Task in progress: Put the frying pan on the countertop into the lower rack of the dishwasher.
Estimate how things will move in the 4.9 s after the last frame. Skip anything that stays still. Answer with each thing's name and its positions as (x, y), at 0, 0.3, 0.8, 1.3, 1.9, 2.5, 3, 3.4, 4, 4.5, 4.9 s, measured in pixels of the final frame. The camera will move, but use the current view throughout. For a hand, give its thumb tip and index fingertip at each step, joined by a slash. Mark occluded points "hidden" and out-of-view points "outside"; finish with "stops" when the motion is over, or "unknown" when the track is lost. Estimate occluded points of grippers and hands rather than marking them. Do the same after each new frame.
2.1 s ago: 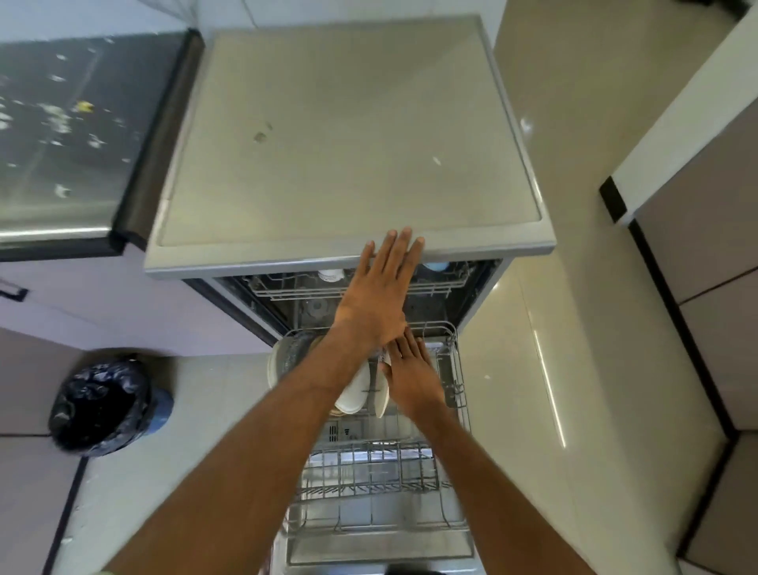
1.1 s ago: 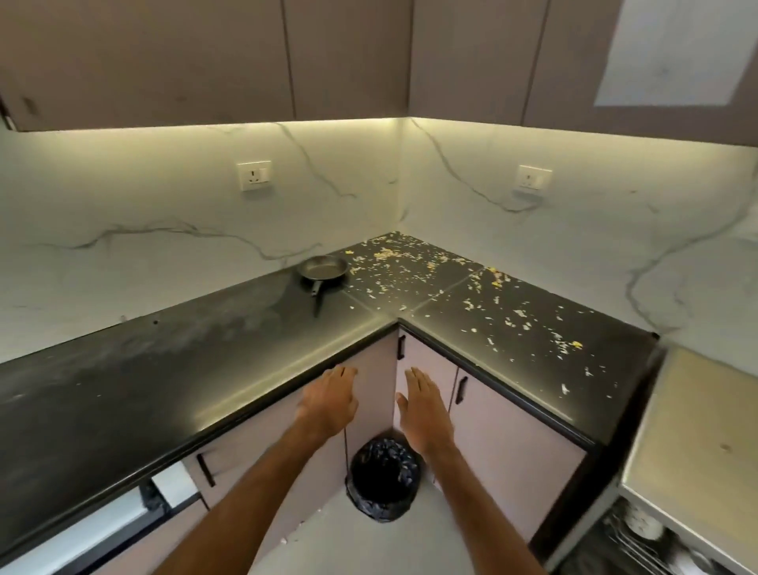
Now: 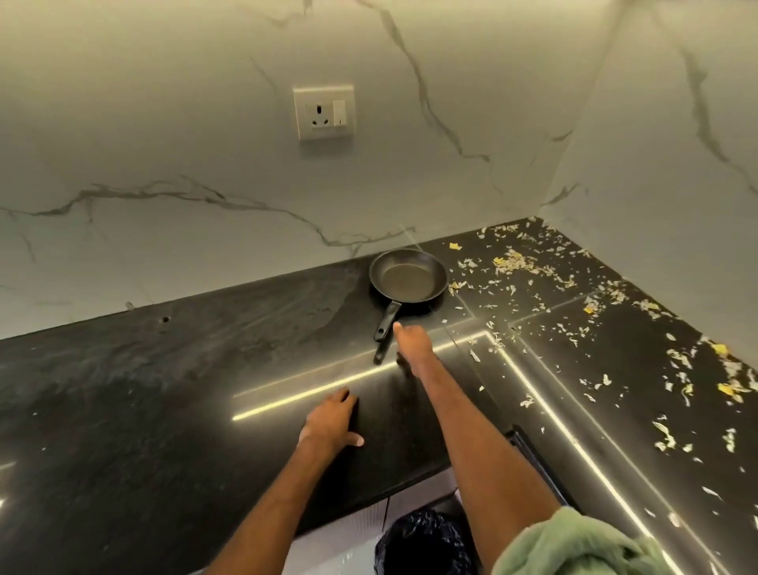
teal frying pan with black handle: (409, 276) (408, 277) (409, 266) (603, 411) hidden hidden hidden hidden hidden outside outside
left hand: (362, 441)/(355, 393) (359, 440)/(358, 388) (361, 434)/(355, 393) (524, 514)/(528, 513) unknown
right hand: (395, 324)/(395, 341) (384, 314)/(379, 321) (387, 336)/(382, 341) (473, 543)/(489, 513) unknown

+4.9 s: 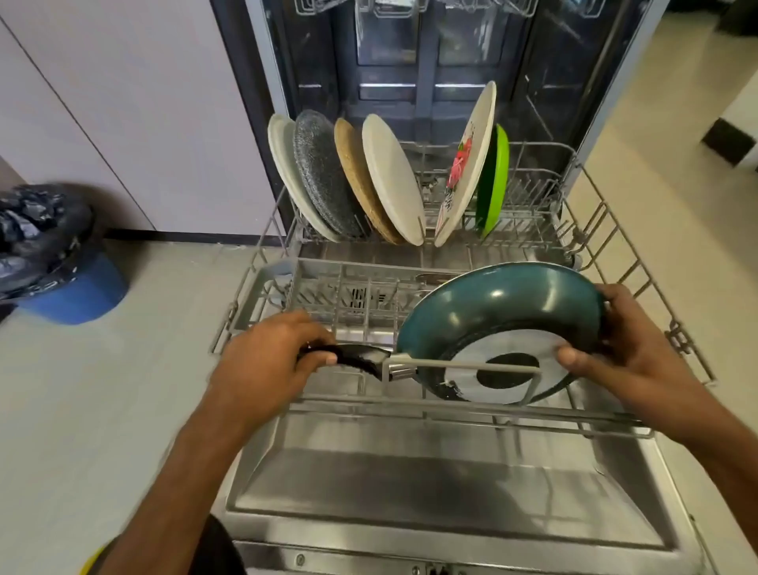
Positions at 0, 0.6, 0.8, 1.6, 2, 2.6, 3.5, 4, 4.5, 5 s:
teal frying pan with black handle: (501, 334) (462, 335) (464, 332) (454, 328) (444, 129) stops
large grey wire dishwasher rack with cutlery basket: (432, 282) (432, 282) (432, 282) (432, 282) (433, 280) (429, 225) (427, 168) (426, 153) (425, 136) (425, 138)
left hand: (332, 350)/(340, 341) (307, 304)/(315, 277) (289, 289)/(296, 261) (386, 326)/(370, 271) (385, 317)/(369, 263) (421, 277)/(393, 220) (425, 284)/(404, 228) (417, 287)/(396, 260) stops
right hand: (560, 353)/(565, 301) (523, 356)/(528, 313) (525, 355)/(531, 293) (535, 325)/(557, 266) (450, 364)/(455, 310) (451, 263)/(456, 211) (418, 232)/(425, 188) (422, 201)/(422, 156) (418, 175)/(420, 136) (414, 178)/(422, 136)

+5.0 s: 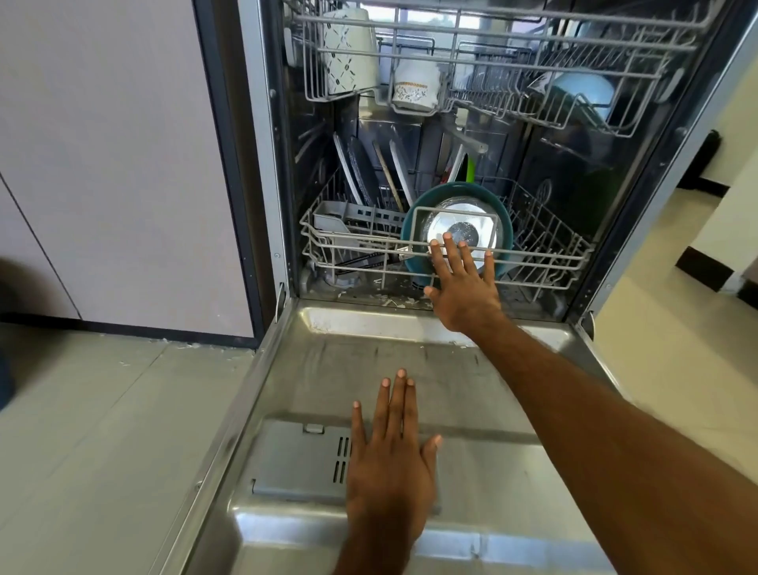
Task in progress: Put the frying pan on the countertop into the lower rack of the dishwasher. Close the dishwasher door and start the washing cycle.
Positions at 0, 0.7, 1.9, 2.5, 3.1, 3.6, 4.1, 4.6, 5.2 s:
large grey wire dishwasher rack with cutlery basket: (438, 239) (455, 242) (455, 242) (455, 242) hidden hidden hidden hidden hidden
silver dishwasher door: (448, 486) (448, 486) outside (661, 524) (682, 121) (581, 69) (506, 69) (500, 82) (498, 89)
left hand: (433, 436)/(403, 392) (513, 558)/(474, 467) unknown
right hand: (425, 283)/(437, 238) outside/(565, 574) outside unknown

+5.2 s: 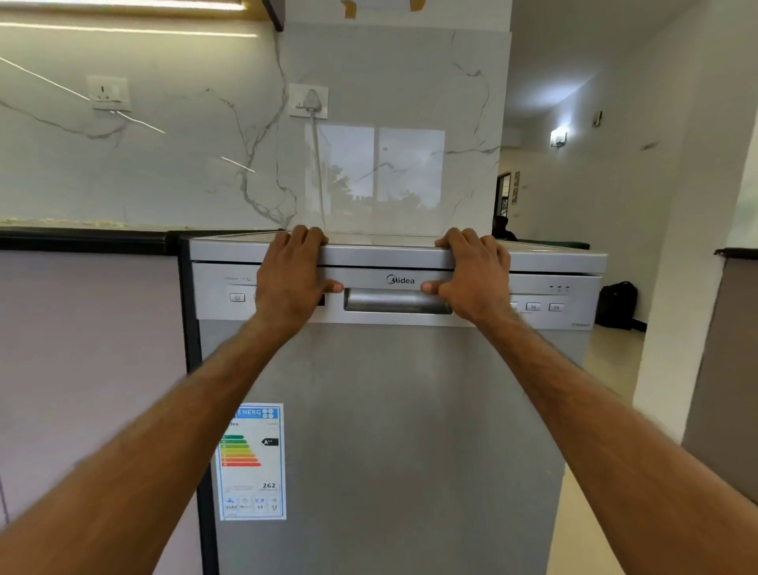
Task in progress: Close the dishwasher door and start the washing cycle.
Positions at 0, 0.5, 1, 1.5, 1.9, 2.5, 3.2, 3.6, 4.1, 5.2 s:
left hand: (344, 285)/(320, 245) (369, 316)/(319, 232) (371, 307)/(322, 234) (364, 304)/(322, 240) (335, 279)/(321, 238) (272, 166)/(296, 181) outside outside outside (244, 87)/(254, 96)
right hand: (424, 280)/(442, 243) (399, 301)/(433, 239) (410, 311)/(439, 242) (430, 303)/(437, 240) (460, 270)/(434, 246) (345, 182)/(357, 199) (291, 110)/(296, 91) (291, 119)/(297, 96) (290, 127)/(296, 105) (305, 115)/(314, 88)

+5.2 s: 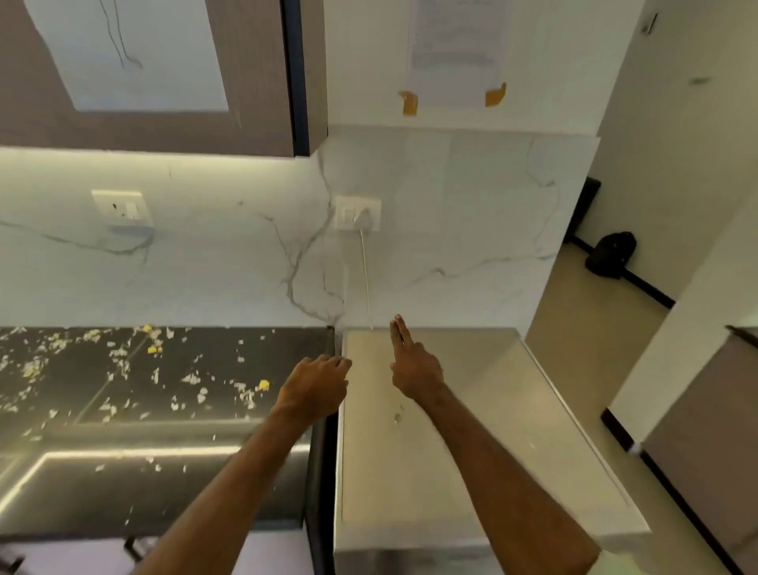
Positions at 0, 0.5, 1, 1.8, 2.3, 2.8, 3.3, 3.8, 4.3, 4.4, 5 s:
left hand: (346, 378)/(349, 364) outside/(357, 516) outside/(364, 516) (371, 574)/(363, 521) outside/(362, 519) outside/(362, 519) (388, 570)/(362, 520) stops
right hand: (396, 364)/(399, 319) (437, 545)/(444, 498) outside/(453, 511) (440, 518)/(441, 498) stops

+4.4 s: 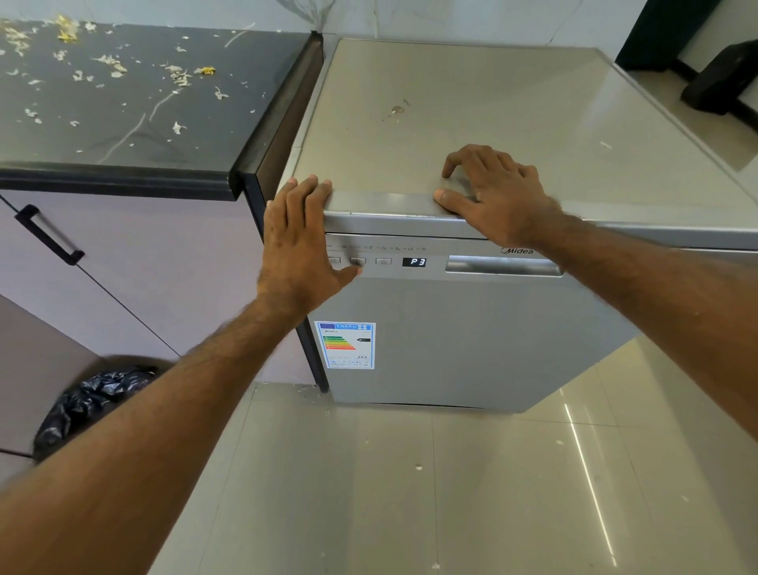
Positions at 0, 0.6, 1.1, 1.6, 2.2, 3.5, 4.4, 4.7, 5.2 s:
left hand: (363, 256)/(321, 186) (362, 256)/(321, 187) (362, 256)/(322, 187) (355, 258)/(319, 186) (354, 259)/(320, 187) (352, 263)/(322, 186) (596, 297)/(618, 193) (584, 300)/(608, 199) (582, 300)/(605, 200)
right hand: (443, 190)/(447, 174) (442, 190)/(447, 174) (442, 191)/(448, 175) (442, 191)/(448, 175) (442, 190)/(448, 175) (442, 191)/(447, 176) (691, 334)/(706, 305) (651, 328)/(694, 278) (654, 345)/(694, 279)

